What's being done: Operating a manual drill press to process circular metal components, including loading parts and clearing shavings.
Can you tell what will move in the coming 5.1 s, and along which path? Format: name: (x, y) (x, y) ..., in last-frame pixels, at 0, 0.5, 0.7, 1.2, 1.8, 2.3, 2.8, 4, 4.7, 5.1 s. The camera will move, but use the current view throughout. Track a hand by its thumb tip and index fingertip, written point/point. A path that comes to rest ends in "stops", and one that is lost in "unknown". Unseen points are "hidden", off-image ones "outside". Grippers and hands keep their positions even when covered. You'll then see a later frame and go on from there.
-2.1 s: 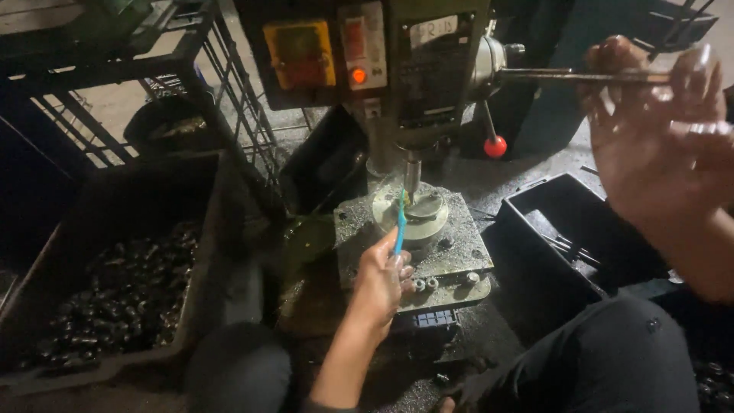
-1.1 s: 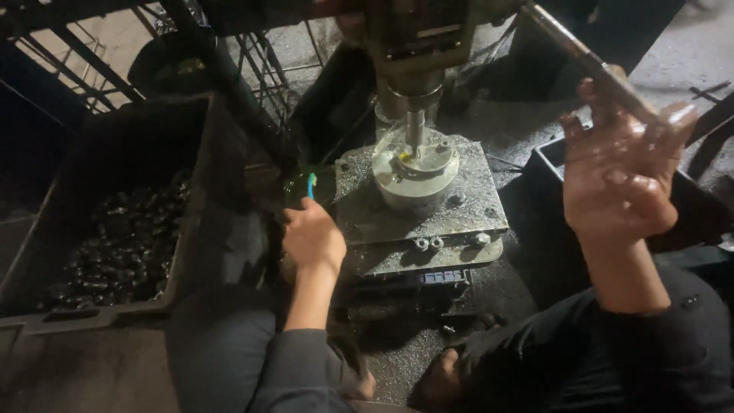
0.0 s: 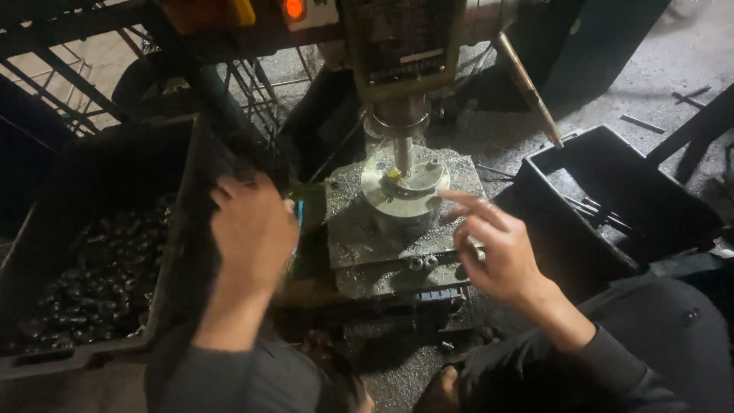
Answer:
left hand: (291, 206)/(257, 186) (297, 198)/(289, 186) (303, 198)/(292, 186) (308, 209)/(297, 194) (309, 216)/(297, 203) (308, 214)/(296, 202) (308, 214)/(297, 201) (310, 220)/(299, 206) (317, 212)/(309, 196) (314, 211)/(318, 189)
right hand: (464, 238)/(461, 250) (451, 240)/(449, 259) (450, 240)/(447, 257) (449, 241)/(446, 257) (452, 246)/(447, 259) (450, 246)/(445, 260) (449, 246)/(444, 260) (443, 245)/(440, 257) (420, 219)/(407, 180) (418, 219)/(405, 175)

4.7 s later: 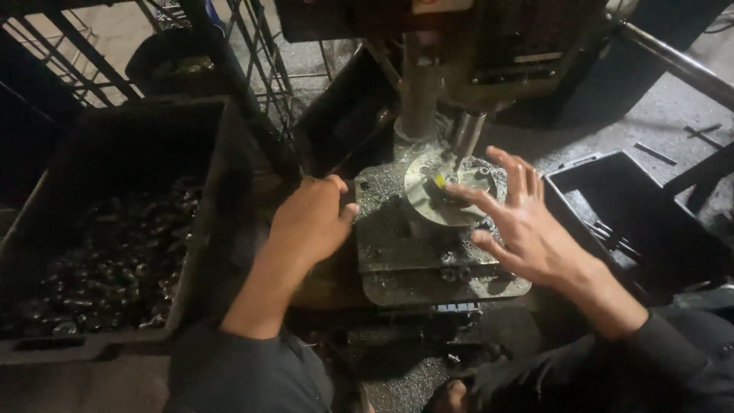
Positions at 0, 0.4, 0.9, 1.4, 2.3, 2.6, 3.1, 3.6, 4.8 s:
curved metal part with ring end: (447, 196) (445, 195) (447, 194) (446, 197) (432, 181) (439, 182) (405, 184) outside hidden
left hand: (354, 209)/(344, 192) (353, 208)/(357, 186) (408, 197)/(418, 178) (398, 194)/(423, 155) (455, 191)/(444, 171) (453, 193)/(444, 175) (431, 203)/(409, 183) outside (346, 176)/(344, 155)
right hand: (472, 228)/(456, 185) (473, 227)/(452, 180) (465, 218)/(467, 169) (481, 253)/(484, 233) (485, 268)/(500, 242) (492, 263)/(499, 241) (516, 255)/(496, 183) (533, 298)/(545, 294) (438, 238)/(460, 166)

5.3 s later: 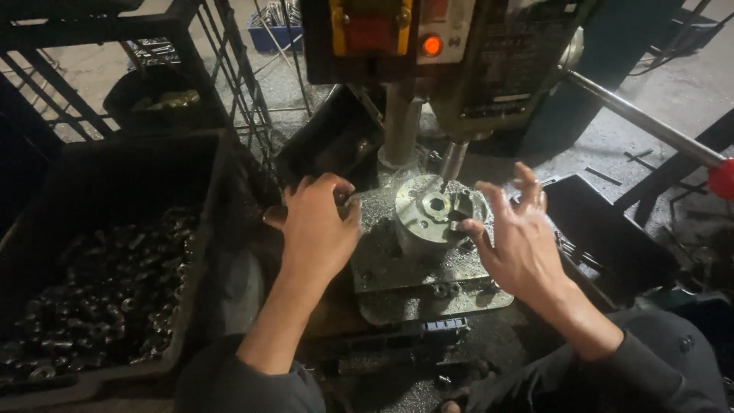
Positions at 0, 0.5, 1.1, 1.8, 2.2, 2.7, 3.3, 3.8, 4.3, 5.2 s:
curved metal part with ring end: hidden hidden hidden hidden hidden hidden (310, 203) (432, 184) (425, 186) (419, 187)
left hand: (357, 210)/(354, 190) (293, 194)/(285, 182) (153, 279)/(143, 288) (152, 291)/(142, 302) (154, 289)/(133, 300) (139, 295)/(128, 306) (311, 213)/(305, 166) (433, 205)/(423, 142) (422, 207)/(415, 151) (419, 205)/(413, 181)
right hand: (465, 224)/(482, 187) (502, 257)/(505, 264) (522, 266)/(521, 253) (514, 272)/(511, 260) (512, 271)/(509, 260) (508, 272)/(504, 263) (501, 271)/(498, 266) (495, 273)/(495, 270) stops

